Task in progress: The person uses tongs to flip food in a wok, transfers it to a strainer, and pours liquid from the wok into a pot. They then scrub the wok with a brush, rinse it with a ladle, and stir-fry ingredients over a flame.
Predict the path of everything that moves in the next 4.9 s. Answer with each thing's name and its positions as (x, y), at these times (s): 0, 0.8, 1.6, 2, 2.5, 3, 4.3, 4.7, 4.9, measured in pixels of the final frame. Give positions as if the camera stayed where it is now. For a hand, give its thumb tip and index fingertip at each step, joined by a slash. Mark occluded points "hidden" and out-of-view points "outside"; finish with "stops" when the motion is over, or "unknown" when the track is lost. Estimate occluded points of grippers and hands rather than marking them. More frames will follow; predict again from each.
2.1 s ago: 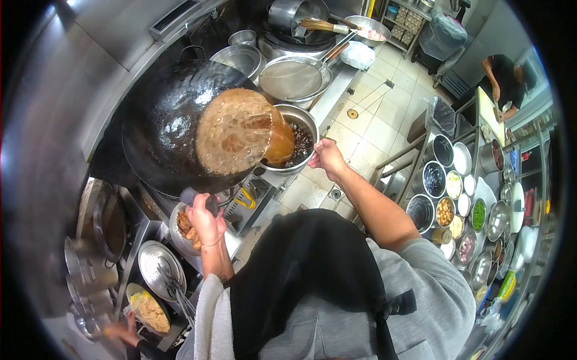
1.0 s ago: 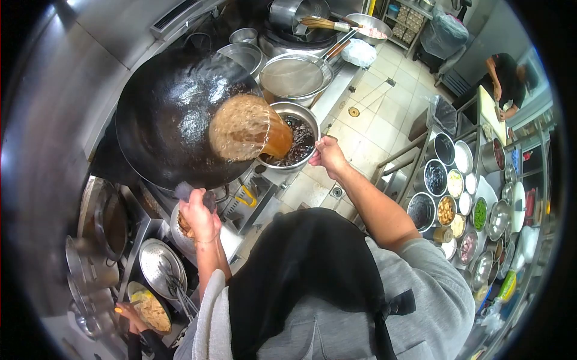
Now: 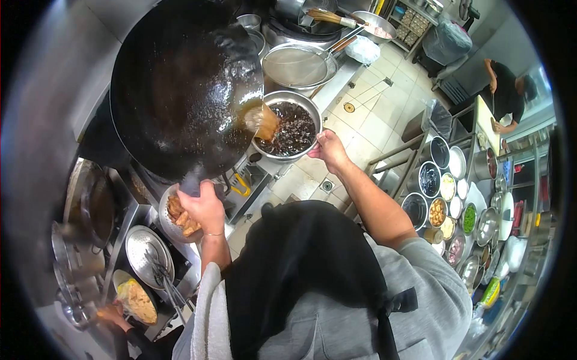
black wok: (187, 90) (172, 131) stops
round steel pot: (286, 127) (283, 127) (283, 127) (303, 125) (382, 134) (378, 157) (393, 177) (394, 186) (394, 186)
dark gray cloth: (198, 186) (187, 171) (236, 139) (256, 129) (345, 118) (369, 134) (382, 152) (365, 158) (354, 149)
left hand: (203, 177)/(196, 173) (184, 161)/(189, 162) (238, 134)/(242, 131) (259, 126)/(261, 124) (350, 117)/(352, 116) (374, 132)/(372, 136) (387, 152)/(383, 155) (369, 160)/(367, 159) (359, 153)/(358, 149)
right hand: (319, 131)/(316, 137) (317, 132)/(313, 137) (314, 126)/(319, 127) (335, 131)/(337, 128) (401, 160)/(402, 153) (377, 181)/(380, 180) (391, 188)/(391, 187) (392, 183)/(389, 181) (315, 162)/(313, 163)

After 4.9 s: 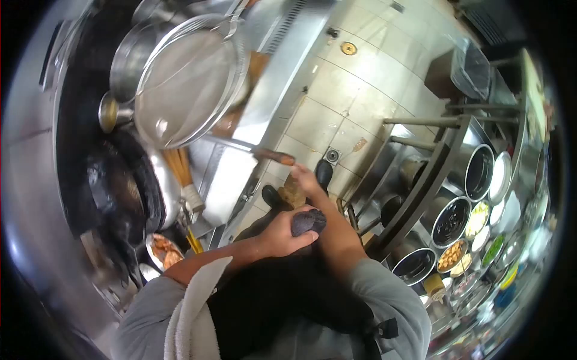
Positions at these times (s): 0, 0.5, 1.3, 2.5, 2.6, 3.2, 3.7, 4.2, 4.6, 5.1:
dark gray cloth: (308, 222) (185, 269) (187, 188) (159, 293) (148, 275) (151, 276) (169, 301) (174, 317) (178, 319) (162, 309)
long steel ladle: (225, 142) (225, 142) (165, 128) (112, 108) (104, 114) (94, 246) (117, 250) (99, 105) (110, 130) (90, 214)
left hand: (316, 234)/(319, 215) (190, 277)/(190, 258) (181, 179)/(187, 179) (164, 294)/(148, 286) (154, 278)/(135, 268) (153, 279)/(141, 269) (165, 299)/(166, 294) (170, 315)/(169, 309) (172, 316)/(173, 311) (155, 304)/(158, 301)
right hand: (293, 167)/(292, 164) (243, 186)/(244, 181) (210, 199)/(208, 185) (99, 127)/(99, 129) (91, 134)/(89, 138) (100, 294)/(99, 300) (125, 304)/(123, 284) (118, 148)/(104, 123) (104, 142)/(104, 146) (95, 245)/(92, 231)

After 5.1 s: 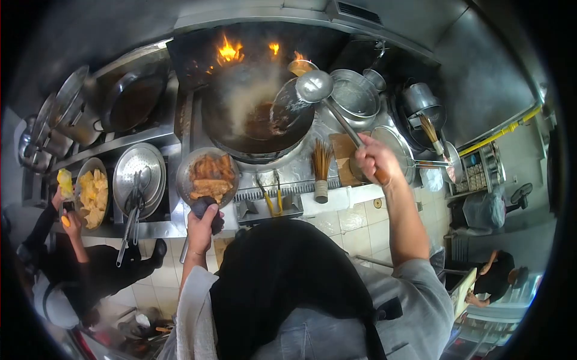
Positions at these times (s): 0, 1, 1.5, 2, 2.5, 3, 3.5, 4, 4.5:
dark gray cloth: (208, 213) (193, 228) (173, 253) (167, 261) (158, 278) (159, 168) (215, 183) (226, 171) (251, 154)
long steel ladle: (341, 121) (300, 129) stops
bamboo wok brush: (321, 171) (341, 158) (243, 118) (272, 93) (240, 100) (251, 117) (236, 105) (243, 98) (260, 126)
left hand: (214, 202)/(215, 203) (197, 216)/(199, 216) (173, 243)/(176, 242) (164, 252)/(167, 252) (154, 268)/(158, 268) (167, 166)/(161, 163) (210, 165)/(221, 171) (218, 154)/(232, 163) (250, 138)/(256, 149)
right hand: (363, 146)/(356, 136) (349, 182)/(350, 161) (247, 128)/(250, 122) (271, 101)/(278, 100) (238, 109)/(242, 109) (261, 125)/(265, 124) (245, 113)/(247, 107) (243, 106)/(247, 104) (275, 131)/(276, 129)

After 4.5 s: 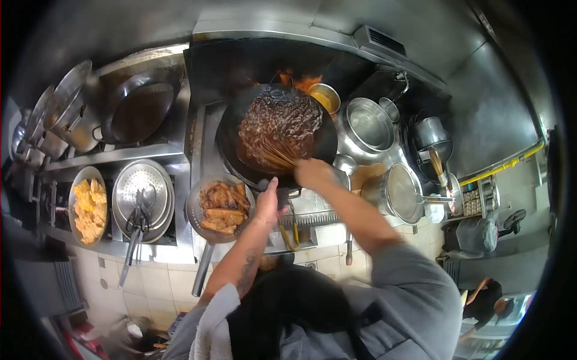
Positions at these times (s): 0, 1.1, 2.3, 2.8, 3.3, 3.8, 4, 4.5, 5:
dark gray cloth: (275, 192) (286, 201) (270, 197) (276, 194) (257, 237) (218, 280) (202, 295) (202, 294) (206, 285)
long steel ladle: (348, 196) (348, 196) (412, 157) (396, 135) (389, 152) (394, 156) (400, 157) (347, 102) (378, 156)
bamboo wok brush: (281, 157) (365, 212) (330, 204) stops
left hand: (277, 175)/(281, 186) (296, 195)/(295, 197) (282, 197)/(272, 190) (282, 184)/(283, 187) (254, 220)/(263, 224) (205, 267)/(218, 266) (187, 286)/(202, 283) (190, 285)/(203, 282) (200, 274)/(208, 273)
right hand: (302, 168)/(302, 165) (385, 240)/(386, 226) (378, 178)/(393, 165) (384, 138)/(386, 142) (377, 159)/(377, 164) (385, 153)/(388, 158) (398, 152)/(400, 156) (344, 105)/(343, 106) (381, 151)/(384, 154)

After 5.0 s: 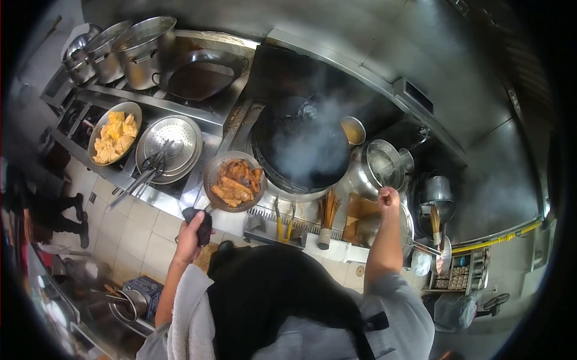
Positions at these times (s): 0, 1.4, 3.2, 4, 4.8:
dark gray cloth: (199, 224) (200, 233) (191, 245) (193, 237) (228, 219)
long steel ladle: (382, 179) (381, 179) (389, 180) (392, 172) (375, 178)
left hand: (200, 210)/(206, 215) (201, 222)/(205, 224) (190, 232)/(195, 235) (193, 225)/(198, 229) (235, 208)/(236, 211)
right hand: (386, 184)/(388, 187) (379, 183)/(380, 184) (394, 183)/(395, 186) (384, 183)/(388, 180) (388, 198)/(384, 192)

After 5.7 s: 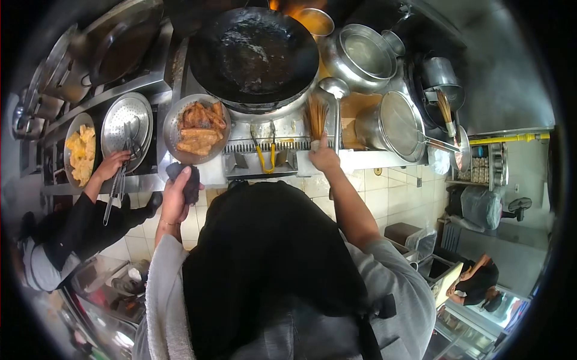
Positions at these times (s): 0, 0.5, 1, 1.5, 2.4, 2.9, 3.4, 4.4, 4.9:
dark gray cloth: (186, 181) (160, 195) (146, 213) (148, 214) (148, 219) (142, 210) (150, 202) (154, 190) (158, 194)
bamboo wok brush: (317, 124) (249, 89) (219, 45) (219, 80) (227, 41) (271, 57) (252, 36) (215, 74) (245, 61)
left hand: (187, 167)/(194, 170) (157, 183)/(165, 184) (140, 204)/(148, 203) (143, 204)/(151, 203) (142, 209)/(150, 209) (136, 200)/(144, 201) (147, 191)/(156, 193) (151, 179)/(159, 180) (153, 185)/(161, 186)
right hand: (311, 150)/(328, 133) (271, 88)/(268, 77) (229, 50)/(234, 45) (234, 88)/(235, 78) (232, 59)/(238, 48) (279, 62)/(282, 54) (252, 46)/(259, 42) (227, 80)/(234, 73) (261, 64)/(264, 62)

